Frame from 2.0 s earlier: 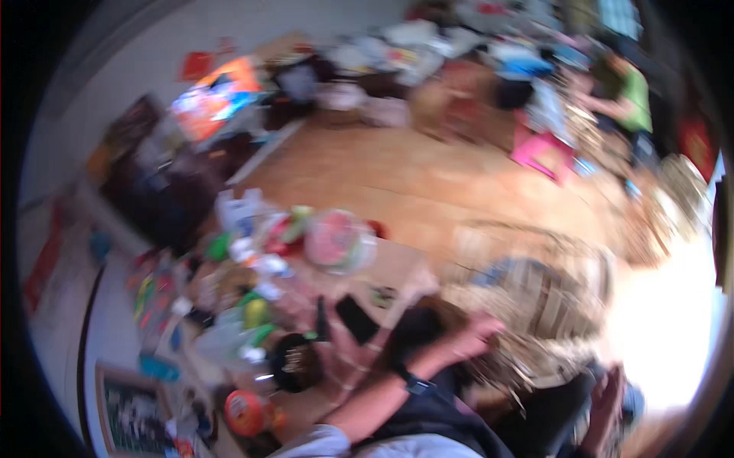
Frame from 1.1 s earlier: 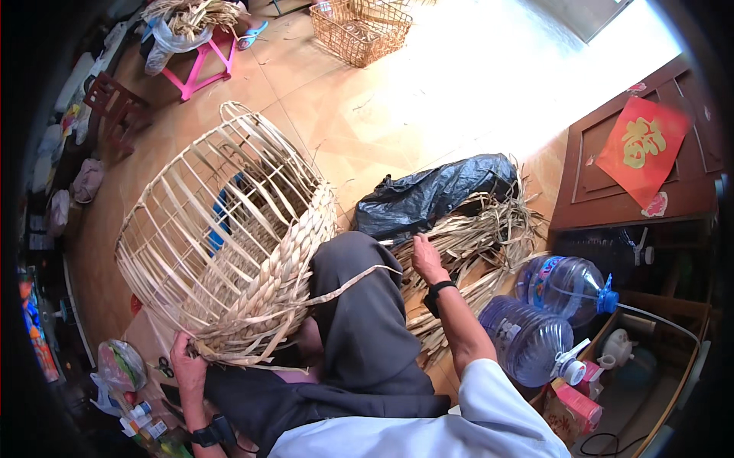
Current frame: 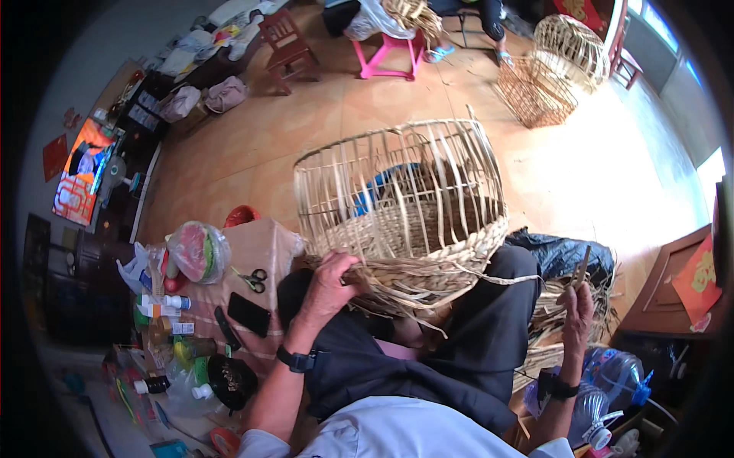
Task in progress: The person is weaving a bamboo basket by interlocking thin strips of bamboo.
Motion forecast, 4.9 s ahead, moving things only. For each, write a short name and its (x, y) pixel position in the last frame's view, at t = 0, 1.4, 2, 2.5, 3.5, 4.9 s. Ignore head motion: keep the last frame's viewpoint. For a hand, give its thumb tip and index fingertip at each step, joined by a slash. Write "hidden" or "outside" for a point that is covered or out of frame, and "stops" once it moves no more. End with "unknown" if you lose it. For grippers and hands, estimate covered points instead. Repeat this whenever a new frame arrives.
partly woven basket: (399, 218) (372, 221) stops
dried weaving strip: (581, 273) (450, 261) (392, 252) (397, 250) (398, 262) hidden
left hand: (363, 286)/(359, 259) (361, 268)/(365, 268) (368, 259)/(370, 245) (379, 256)/(382, 243) (378, 259)/(383, 252) (369, 270)/(370, 255)
right hand: (569, 288)/(567, 292) (455, 279)/(455, 275) (402, 269)/(410, 256) (395, 259)/(408, 257) (398, 293)/(394, 266) (406, 311)/(399, 298)

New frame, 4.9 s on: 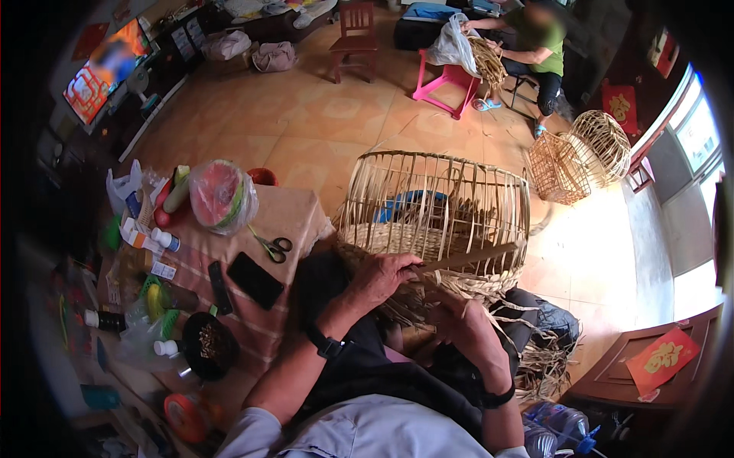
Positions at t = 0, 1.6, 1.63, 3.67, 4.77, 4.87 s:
partly woven basket: (434, 231) (427, 229) (428, 229) (439, 232) (451, 230) (452, 230)
left hand: (413, 274)/(418, 261) (427, 297)/(433, 260) (426, 295)/(433, 259) (432, 270)/(434, 256) (388, 261)/(388, 248) (390, 260)/(390, 249)
right hand: (440, 319)/(433, 307) (454, 251)/(458, 236) (455, 250)/(460, 235) (557, 320)/(549, 317) (489, 340)/(489, 342) (492, 343)/(494, 346)

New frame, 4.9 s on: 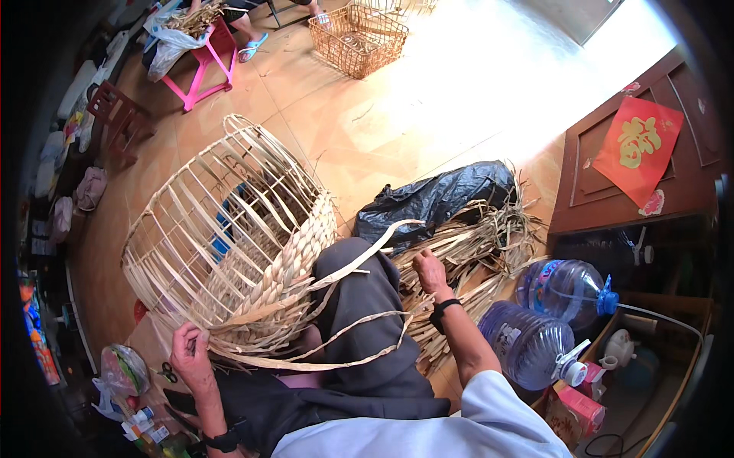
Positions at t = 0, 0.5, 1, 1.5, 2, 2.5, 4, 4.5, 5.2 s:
partly woven basket: (233, 243) (208, 276) (195, 295) (187, 293) (187, 289) (186, 298) (179, 306) (194, 292) (188, 291)
dried weaving strip: (427, 250) (482, 248) (263, 309) (217, 297) (214, 286) (226, 321) hidden hidden hidden
left hand: (203, 332)/(193, 325) (193, 327)/(193, 317) (214, 331)/(208, 320) (200, 309)/(225, 311) (211, 305)/(210, 295) (216, 330)/(216, 324) (227, 345)/(219, 326) (227, 323)/(219, 315) (228, 334)/(211, 316)
right hand: (414, 264)/(419, 265) (483, 253)/(483, 247) (279, 318)/(267, 303) (225, 307)/(233, 300) (227, 299)/(228, 292) (238, 318)/(237, 317) (225, 361)/(235, 365) (227, 340)/(222, 334) (208, 290)/(222, 283)

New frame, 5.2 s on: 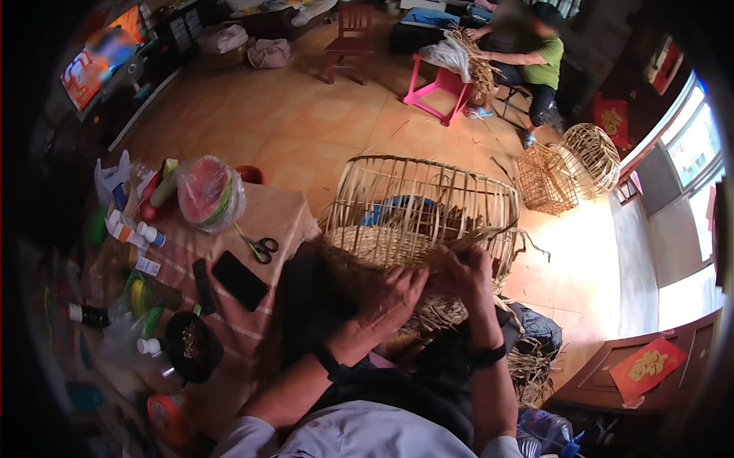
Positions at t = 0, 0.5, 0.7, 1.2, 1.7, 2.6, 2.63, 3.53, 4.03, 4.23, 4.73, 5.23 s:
partly woven basket: (419, 235) (418, 233) (418, 237) (420, 237) (425, 241) (429, 246) (429, 247) (456, 244) (446, 237) (449, 239) (459, 243) (436, 245)
dried weaving strip: hidden hidden hidden hidden hidden hidden hidden hidden hidden hidden (509, 359) (500, 298)
left hand: (416, 288)/(426, 267) (418, 295)/(426, 273) (419, 301)/(432, 275) (412, 293)/(433, 276) (426, 288)/(439, 278) (431, 280)/(439, 273) (431, 280)/(439, 273) (405, 274)/(414, 268) (389, 272)/(399, 266) (394, 273)/(402, 267) (413, 275)/(419, 263) (428, 278)/(430, 273)
right hand: (443, 252)/(448, 256) (437, 260)/(441, 259) (440, 261)/(446, 258) (454, 283)/(462, 271) (452, 273)/(452, 284) (549, 302)/(544, 291) (555, 304)/(551, 291) (476, 368)/(478, 368) (472, 350)/(472, 346) (477, 356)/(478, 354) (509, 357)/(505, 363) (502, 312)/(509, 302)

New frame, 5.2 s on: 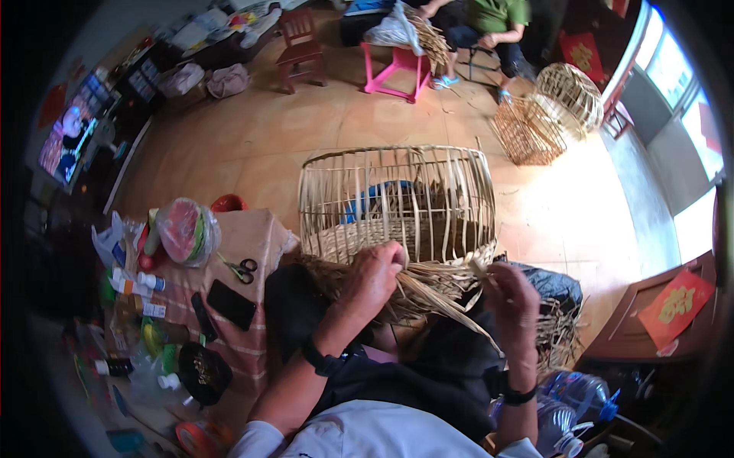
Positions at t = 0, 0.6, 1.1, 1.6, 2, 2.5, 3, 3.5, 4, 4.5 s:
partly woven basket: (398, 229) (381, 225) (390, 228) (396, 229) (397, 227) (393, 231) (393, 233) (394, 232) (394, 231) (385, 228)
dried weaving strip: (479, 270) (414, 258) (411, 265) (430, 267) (433, 270) hidden hidden hidden hidden hidden
left hand: (398, 264)/(398, 259) (393, 262)/(398, 258) (399, 267)/(398, 255) (402, 269)/(402, 263) (402, 263)/(411, 252) (405, 265)/(411, 258) (399, 279)/(409, 264) (409, 275)/(406, 265) (399, 265)/(399, 253) (429, 283)/(411, 250)
right hand: (485, 285)/(490, 273) (421, 261)/(427, 258) (426, 278)/(427, 268) (446, 271)/(445, 255) (443, 282)/(445, 269) (424, 320)/(428, 311) (463, 350)/(464, 362) (548, 270)/(525, 276) (424, 227)/(422, 234) (412, 220)/(412, 225)

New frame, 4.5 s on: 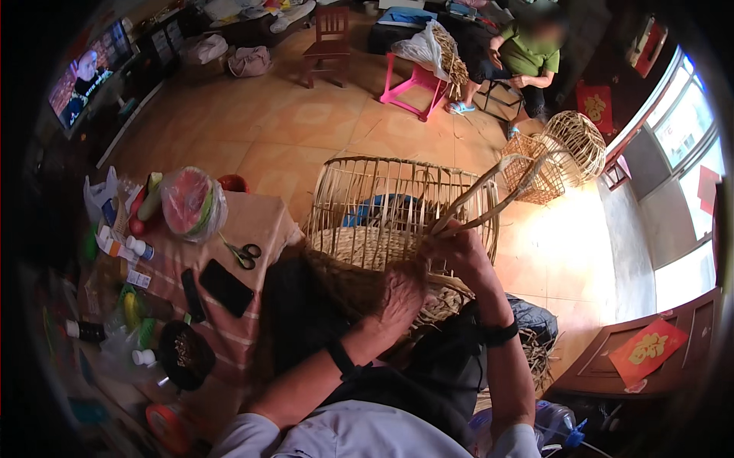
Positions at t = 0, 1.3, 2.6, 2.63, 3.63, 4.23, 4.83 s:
left hand: (431, 296)/(420, 263) (417, 286)/(418, 281) (424, 277)/(431, 271) (425, 276)/(432, 271) (378, 265)/(388, 258) (381, 267)/(387, 260) (368, 287)/(381, 269)
right hand: (433, 235)/(431, 239) (449, 261)/(458, 256) (483, 266)/(486, 264) (481, 264)/(484, 263) (433, 307)/(431, 313) (568, 321)/(564, 315) (395, 354)/(405, 349)

